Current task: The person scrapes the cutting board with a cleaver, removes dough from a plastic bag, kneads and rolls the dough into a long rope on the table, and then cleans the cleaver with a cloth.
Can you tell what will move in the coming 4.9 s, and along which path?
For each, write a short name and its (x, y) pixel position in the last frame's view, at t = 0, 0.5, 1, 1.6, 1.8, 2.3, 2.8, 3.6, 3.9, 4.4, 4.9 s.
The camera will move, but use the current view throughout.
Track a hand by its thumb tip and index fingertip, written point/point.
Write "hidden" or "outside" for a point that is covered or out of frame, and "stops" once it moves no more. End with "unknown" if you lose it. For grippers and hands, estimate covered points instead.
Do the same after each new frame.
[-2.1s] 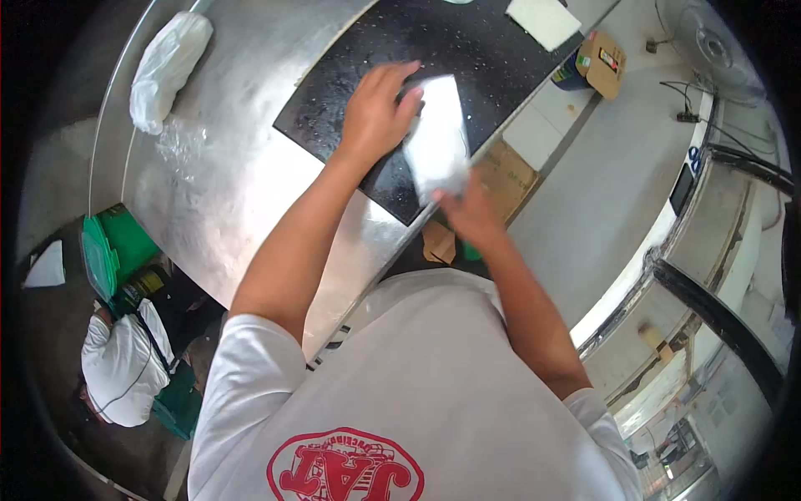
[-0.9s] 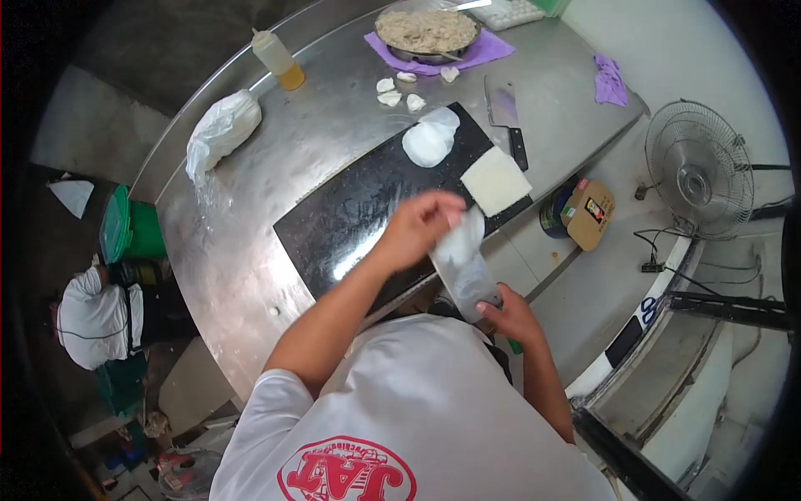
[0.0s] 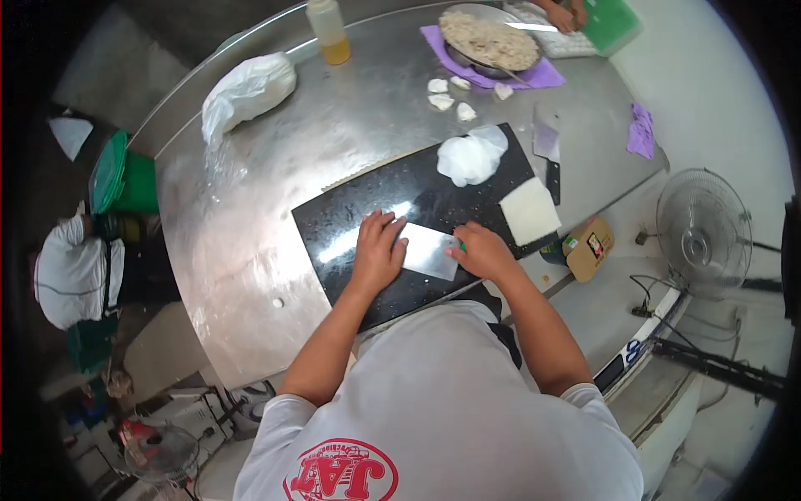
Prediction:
stack of thin white dough wrappers: (472, 155) (472, 155) (472, 155) (464, 160) (469, 167) (473, 183) (484, 200) (433, 238) (432, 236) (434, 239) (433, 243)
left hand: (403, 240)/(402, 224) (412, 250)/(407, 237) (412, 263)/(409, 257) (442, 204)/(435, 175) (449, 173)/(444, 141) (454, 190)/(455, 162) (457, 219)/(455, 206) (426, 245)/(429, 226) (424, 243)/(427, 228) stops
right hand: (449, 253)/(459, 239) (487, 129)/(498, 122) (490, 126)/(491, 125) (480, 139)/(477, 133) (478, 152)/(473, 144) (483, 169)/(481, 159) (505, 171)/(503, 160) (435, 204)/(433, 199) stops

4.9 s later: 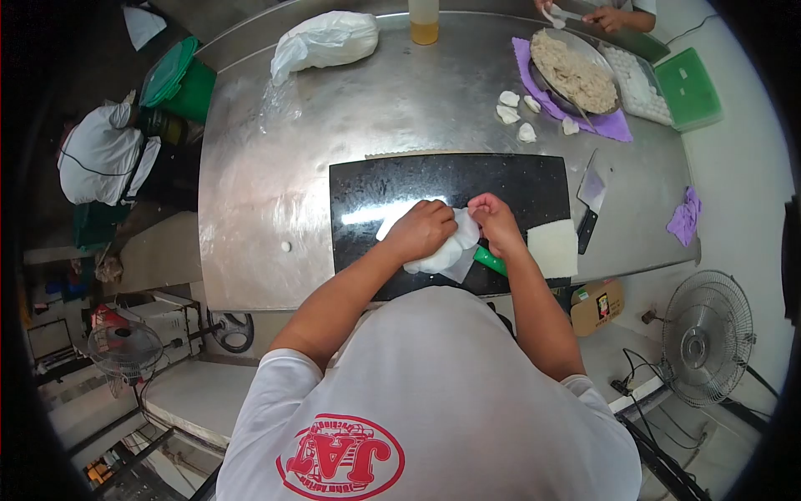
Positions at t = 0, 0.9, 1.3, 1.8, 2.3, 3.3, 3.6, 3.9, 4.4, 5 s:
stack of thin white dough wrappers: (452, 244) (452, 245) (456, 242) (456, 243) (449, 239) (379, 230) (371, 245) (358, 254) (366, 287) (358, 328)
left hand: (445, 236)/(447, 230) (441, 245)/(444, 238) (436, 254)/(450, 247) (433, 258)/(438, 250) (419, 271)/(419, 267) (336, 218)/(366, 206) (331, 230)/(363, 221) (309, 241)/(342, 229) (335, 279)/(348, 267) (334, 337)/(325, 318)
right hand: (468, 211)/(468, 207) (468, 213)/(467, 208) (469, 212)/(469, 207) (462, 224)/(463, 211) (469, 222)/(468, 209) (453, 190)/(453, 180) (382, 210)/(381, 199) (368, 238)/(367, 226) (361, 275)/(351, 257) (351, 332)/(342, 321)

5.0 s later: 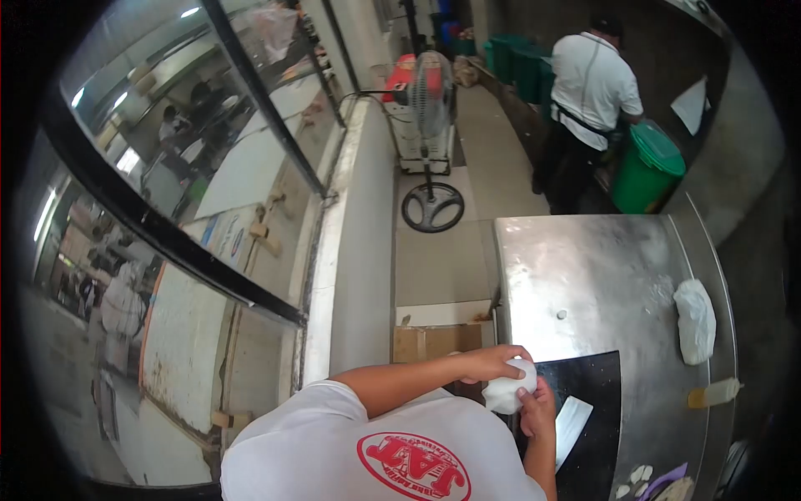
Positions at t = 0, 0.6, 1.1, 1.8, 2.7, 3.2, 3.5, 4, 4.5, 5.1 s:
stack of thin white dough wrappers: (508, 387) (474, 315) (468, 256) (766, 292) hidden hidden hidden hidden hidden hidden
left hand: (523, 375)/(531, 364) (478, 301)/(486, 283) (456, 241)/(465, 233) (477, 238)/(477, 240) (525, 248)/(526, 249) (569, 279)/(570, 283) (584, 297)/(584, 300) (609, 281)/(609, 278) (632, 320)/(626, 319) (654, 337)/(658, 334)
right hand: (519, 388)/(522, 376) (481, 319)/(489, 308) (471, 259)/(483, 251) (762, 272)/(773, 284) (675, 238)/(675, 241) (633, 325)/(632, 329) (643, 309)/(638, 316) (653, 290)/(651, 290) (638, 325)/(644, 311) (696, 364)/(696, 333)

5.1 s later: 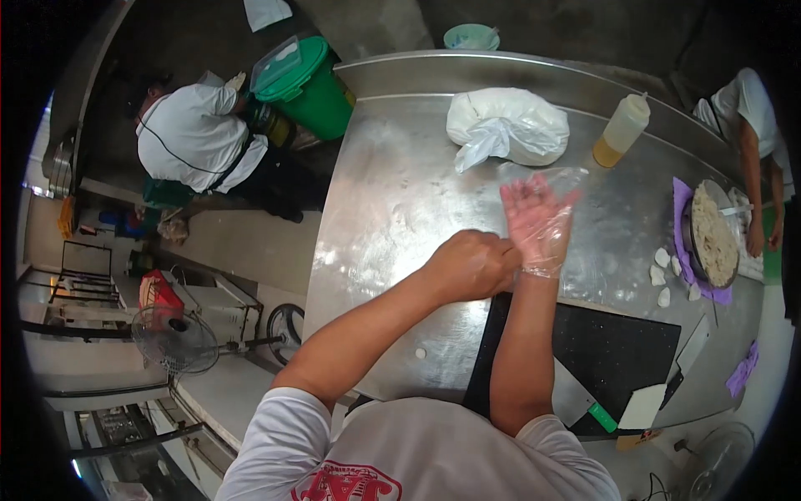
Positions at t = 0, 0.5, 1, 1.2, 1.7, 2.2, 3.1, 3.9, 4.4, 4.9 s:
white plastic bag of dough: (507, 127) (510, 128) (500, 162) (470, 204) (405, 253) (402, 261) (417, 278) (428, 276) (446, 256) (454, 239)
left hand: (499, 272)/(498, 265) (484, 154)/(493, 133) (472, 212)/(482, 204) (416, 256)/(431, 251) (370, 339)/(374, 337) (305, 309)/(308, 311) (379, 374)/(387, 380) (399, 366)/(396, 351) (344, 312)/(350, 290) (410, 239)/(425, 222)
right hand: (578, 191)/(532, 170) (568, 268)/(520, 237) (542, 277)/(507, 257) (544, 297)/(520, 277) (389, 366)/(402, 325) (443, 252)/(462, 225) (446, 268)/(448, 235) (445, 261)/(445, 227) (447, 277)/(453, 241) (446, 275)/(471, 253)

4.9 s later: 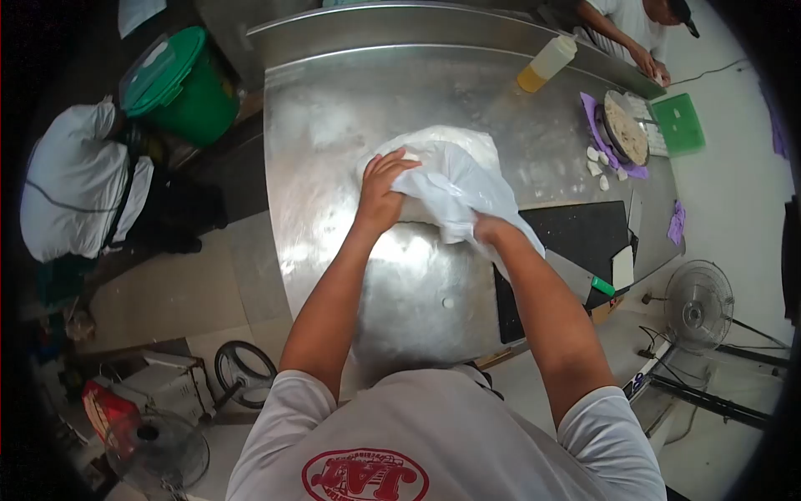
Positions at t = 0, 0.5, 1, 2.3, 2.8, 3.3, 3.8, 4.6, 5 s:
white plastic bag of dough: (448, 177) (433, 170) (445, 172) (439, 170) (437, 175) (435, 176) (436, 175) (430, 161) (428, 167)
lump of white dough: hidden hidden hidden hidden hidden hidden hidden (434, 303) (457, 296)
left hand: (402, 190)/(415, 167) (384, 199)/(385, 186) (379, 175)/(395, 179) (424, 197)/(419, 200) (421, 210)/(418, 210) (422, 197)/(416, 191) (441, 224)/(437, 200) (338, 162)/(357, 147) (403, 188)/(406, 140)
right hand: (451, 214)/(459, 188) (460, 183)/(461, 165) (458, 183)/(460, 163) (426, 191)/(437, 165) (421, 202)/(438, 174) (430, 202)/(434, 171) (450, 237)/(443, 215) (436, 305)/(433, 293) (477, 221)/(482, 211)

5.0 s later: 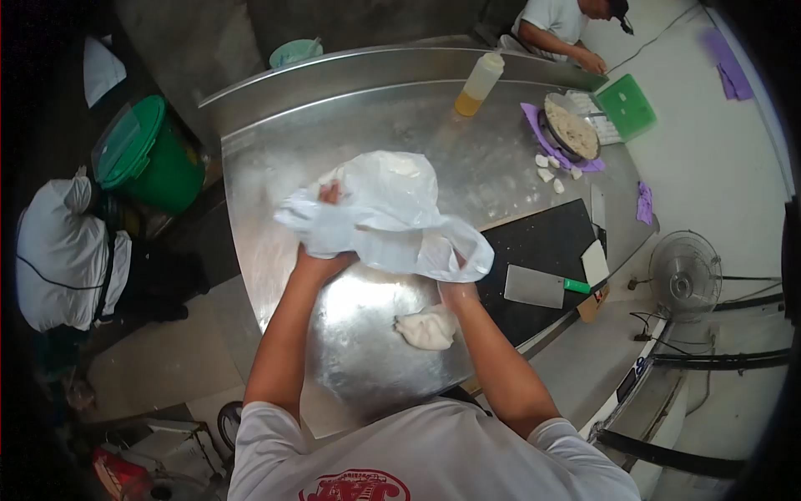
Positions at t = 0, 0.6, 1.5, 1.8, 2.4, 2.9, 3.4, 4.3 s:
white plastic bag of dough: (379, 210) (371, 208) (348, 161) (347, 137) (351, 144) stops
lump of white dough: (427, 328) (427, 328) (427, 328) (427, 328) (417, 338) (430, 363) (403, 350) (416, 356)
left hand: (357, 235)/(350, 191) (380, 246)/(382, 234) (306, 181)/(331, 160) (356, 202)/(364, 201) (407, 318)/(409, 310) (436, 358)/(414, 339) (404, 339)/(378, 322) (409, 322)/(411, 315)
right hand: (435, 252)/(440, 242) (371, 225)/(373, 216) (314, 173)/(322, 142) (321, 144)/(333, 115) (414, 351)/(407, 323) (420, 357)/(415, 343) (379, 351)/(372, 329) (408, 338)/(409, 327)

